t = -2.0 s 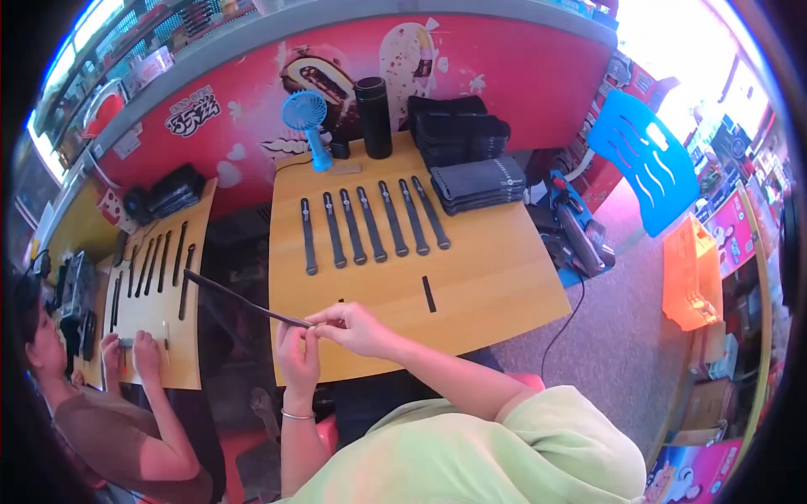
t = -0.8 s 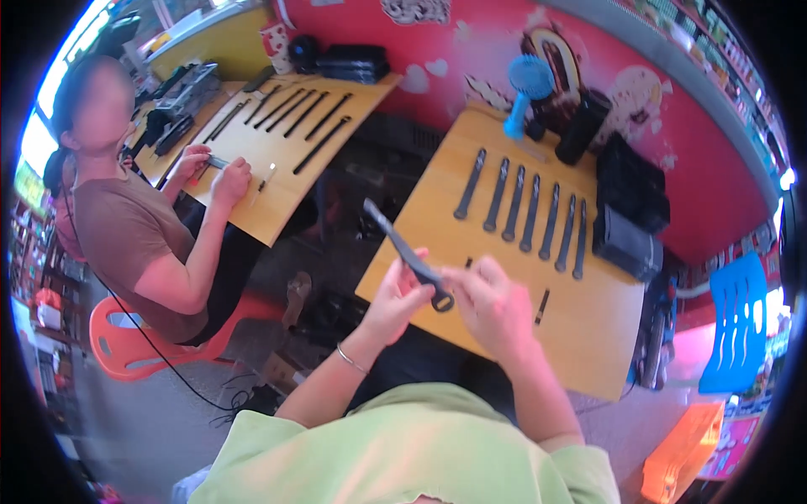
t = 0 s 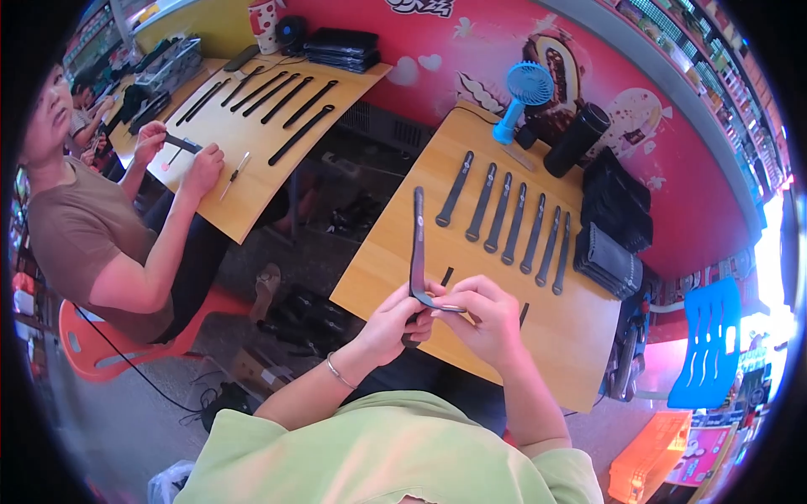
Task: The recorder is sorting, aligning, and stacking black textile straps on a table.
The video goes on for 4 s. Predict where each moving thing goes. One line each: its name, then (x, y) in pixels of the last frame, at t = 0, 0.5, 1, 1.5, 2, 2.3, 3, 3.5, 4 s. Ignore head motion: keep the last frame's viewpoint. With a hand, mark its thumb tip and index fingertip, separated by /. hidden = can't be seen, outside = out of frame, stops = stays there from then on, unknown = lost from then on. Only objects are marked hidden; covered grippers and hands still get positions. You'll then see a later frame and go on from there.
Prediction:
black strap with white logo: (417, 258) (464, 197) (434, 171) (437, 179) stops
black strap with white logo: (417, 258) (386, 284) (347, 258) (358, 244) (346, 241) (350, 242) (398, 231) (348, 228) (342, 231)
black strap with white logo: (417, 258) (386, 284) (347, 258) (358, 244) (346, 241) (350, 242) (398, 231) (348, 228) (342, 231)
thin wooden pick: (462, 312) hidden hidden hidden hidden hidden (458, 340) (444, 298) (430, 286)
left hand: (427, 293)/(439, 286) (370, 321)/(374, 331) (357, 292)/(363, 296) (364, 262)/(381, 272) (348, 258)/(380, 254) (345, 256)/(378, 254) (433, 284)/(437, 250) (405, 255)/(403, 232) (410, 257)/(399, 236)
right hand: (439, 310)/(442, 293) (505, 137)/(505, 143) (427, 190)/(431, 184) (453, 206)/(459, 194) (432, 191)/(433, 176) (439, 200)/(439, 185) (445, 283)/(447, 259) (451, 304)/(447, 269) (442, 296)/(451, 259)

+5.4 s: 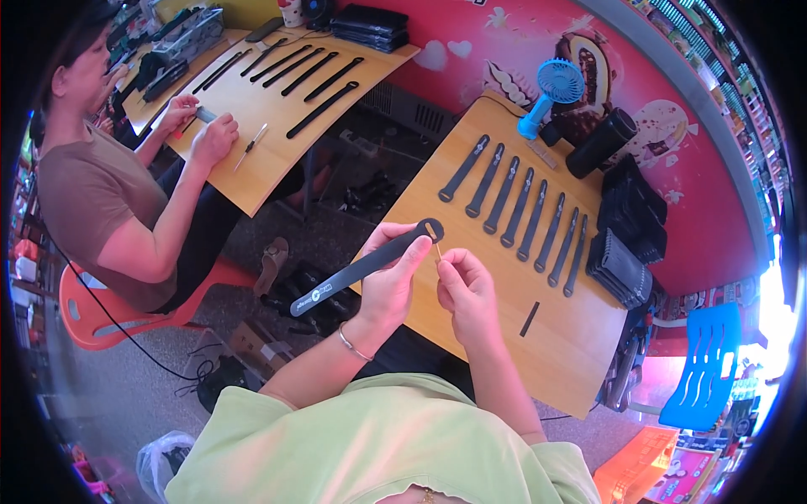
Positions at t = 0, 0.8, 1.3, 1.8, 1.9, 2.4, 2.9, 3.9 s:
black strap with white logo: (366, 267) (372, 278) (369, 222) (394, 185) (399, 186) (401, 187) (398, 197) (409, 242)
black strap with white logo: (366, 267) (371, 278) (368, 222) (393, 185) (397, 186) (401, 187) (397, 196) (408, 241)
thin wooden pick: (438, 249) (443, 252) hidden hidden hidden hidden (446, 235) hidden
left hand: (427, 240)/(417, 226) (440, 253)/(429, 242) (447, 240)/(435, 224) (450, 247)/(444, 243) (447, 249)/(441, 245) (445, 252)/(438, 253) (439, 260)/(429, 262) (410, 242)/(429, 243)
right hand: (442, 257)/(444, 258) (451, 259)/(462, 247) (458, 252)/(457, 234) (459, 253)/(458, 242) (459, 254)/(456, 243) (453, 255)/(451, 246) (467, 248)/(461, 233) (466, 298)/(478, 259)

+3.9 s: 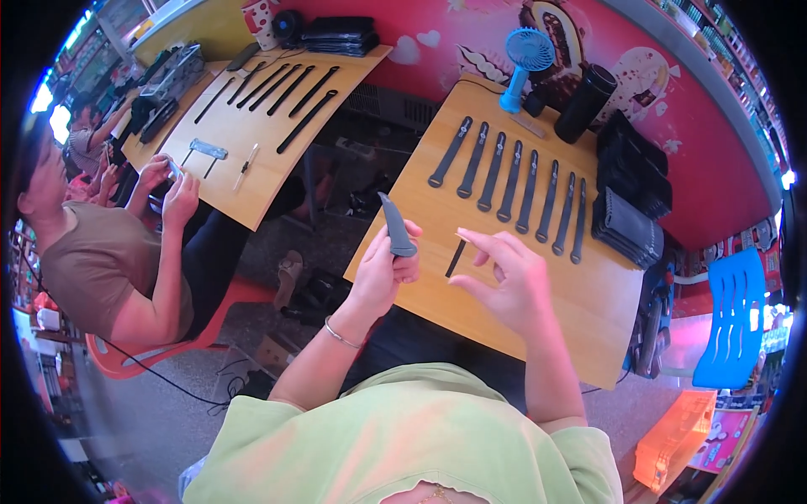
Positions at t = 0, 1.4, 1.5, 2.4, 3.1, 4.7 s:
black strap with white logo: (397, 231) (442, 120) (444, 115) (440, 137) stops
black strap with white logo: (397, 231) (334, 270) (341, 254) (354, 256) (462, 277) (484, 268)
left hand: (400, 231)/(418, 230) (337, 286)/(343, 301) (342, 280)/(347, 297) (360, 273)/(364, 294) (453, 303)/(457, 322) (437, 255)/(439, 249)
right hand: (460, 277)/(464, 236) (461, 84)/(457, 73) (453, 123)/(444, 116) (462, 171)/(464, 170) (590, 260)/(601, 242) (541, 285)/(539, 278)

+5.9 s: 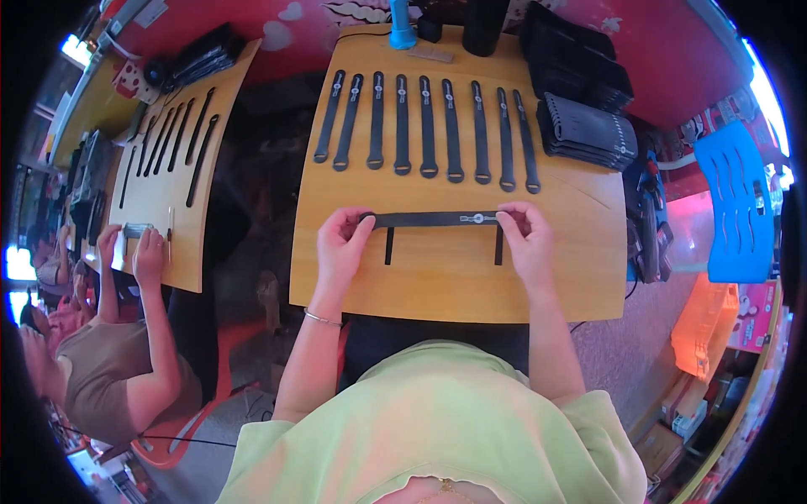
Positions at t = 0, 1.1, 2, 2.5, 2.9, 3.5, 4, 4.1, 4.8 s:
black strap with white logo: (329, 116) (329, 116) (329, 116) (329, 116) (329, 116) (312, 125) (389, 154) (451, 209) (453, 251)
left hand: (375, 215)/(373, 209) (391, 208)/(385, 207) (390, 208)/(386, 205) (392, 209)/(386, 207) (390, 206)/(380, 198) (310, 145)/(304, 148) (347, 198)/(347, 191) (383, 232)/(385, 226) (388, 257)/(391, 244)
right hand: (502, 210)/(504, 205) (507, 211)/(512, 211) (507, 214)/(511, 215) (506, 216)/(512, 218) (505, 218)/(520, 201) (512, 216)/(523, 204) (470, 225)/(479, 183) (485, 223)/(491, 170) (517, 242)/(513, 235)

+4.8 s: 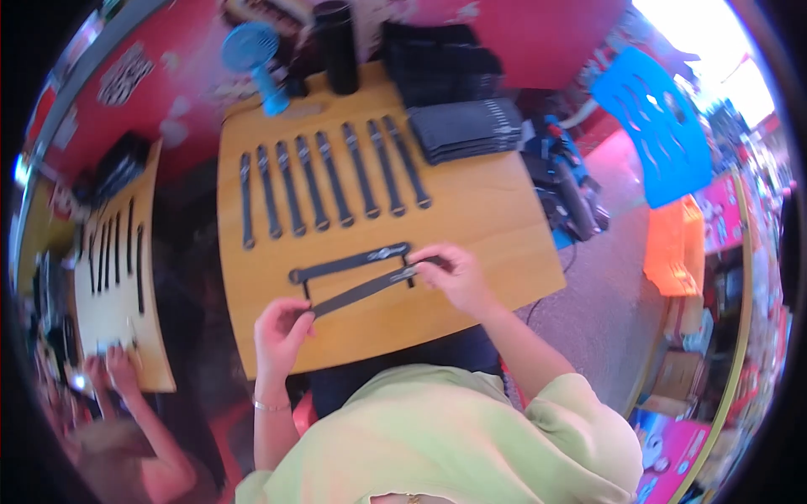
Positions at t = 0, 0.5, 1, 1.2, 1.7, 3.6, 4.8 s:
black strap with white logo: (363, 291) (357, 285) (350, 268) (349, 266) (347, 265) stops
left hand: (311, 314)/(310, 302) (304, 301)/(306, 292) (296, 279)/(296, 274) stops
right hand: (422, 262)/(416, 257) (431, 259)/(428, 253) (423, 245)/(422, 243) (421, 247)/(423, 243) (421, 246)/(428, 242) (415, 245)/(429, 243) (414, 245)/(427, 241)

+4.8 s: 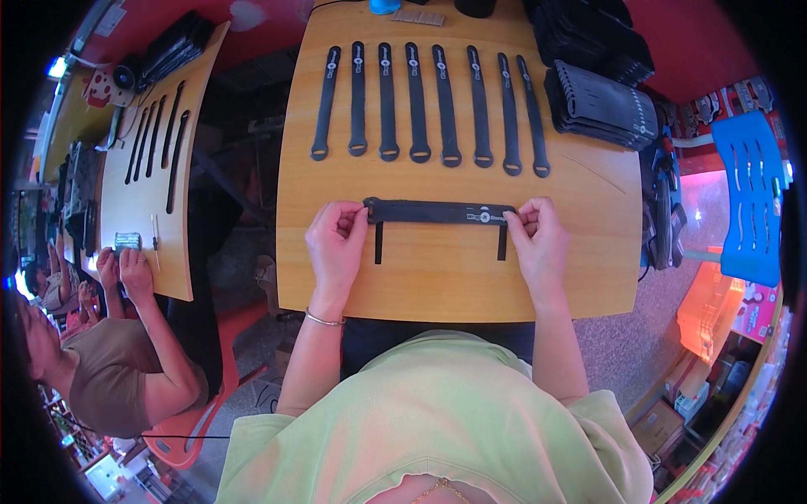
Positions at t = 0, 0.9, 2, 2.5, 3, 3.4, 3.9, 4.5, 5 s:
black strap with white logo: (325, 103) (325, 103) (325, 103) (317, 101) (248, 106) (447, 230) (440, 249) (440, 230) (439, 222)
left hand: (365, 209)/(362, 207) (364, 208)/(361, 204) (464, 252)/(457, 208) (313, 135)/(287, 128) (250, 157)/(252, 149) (373, 246)/(380, 241) (377, 254)/(382, 245) (368, 228)/(371, 218) (367, 217)/(364, 213)
right hand: (511, 210)/(527, 211) (518, 210)/(537, 199) (506, 220)/(497, 208) (512, 218)/(512, 203) (499, 221)/(506, 206) (477, 243)/(479, 187) (508, 242)/(506, 234) (521, 230)/(518, 220) (519, 223)/(528, 217)

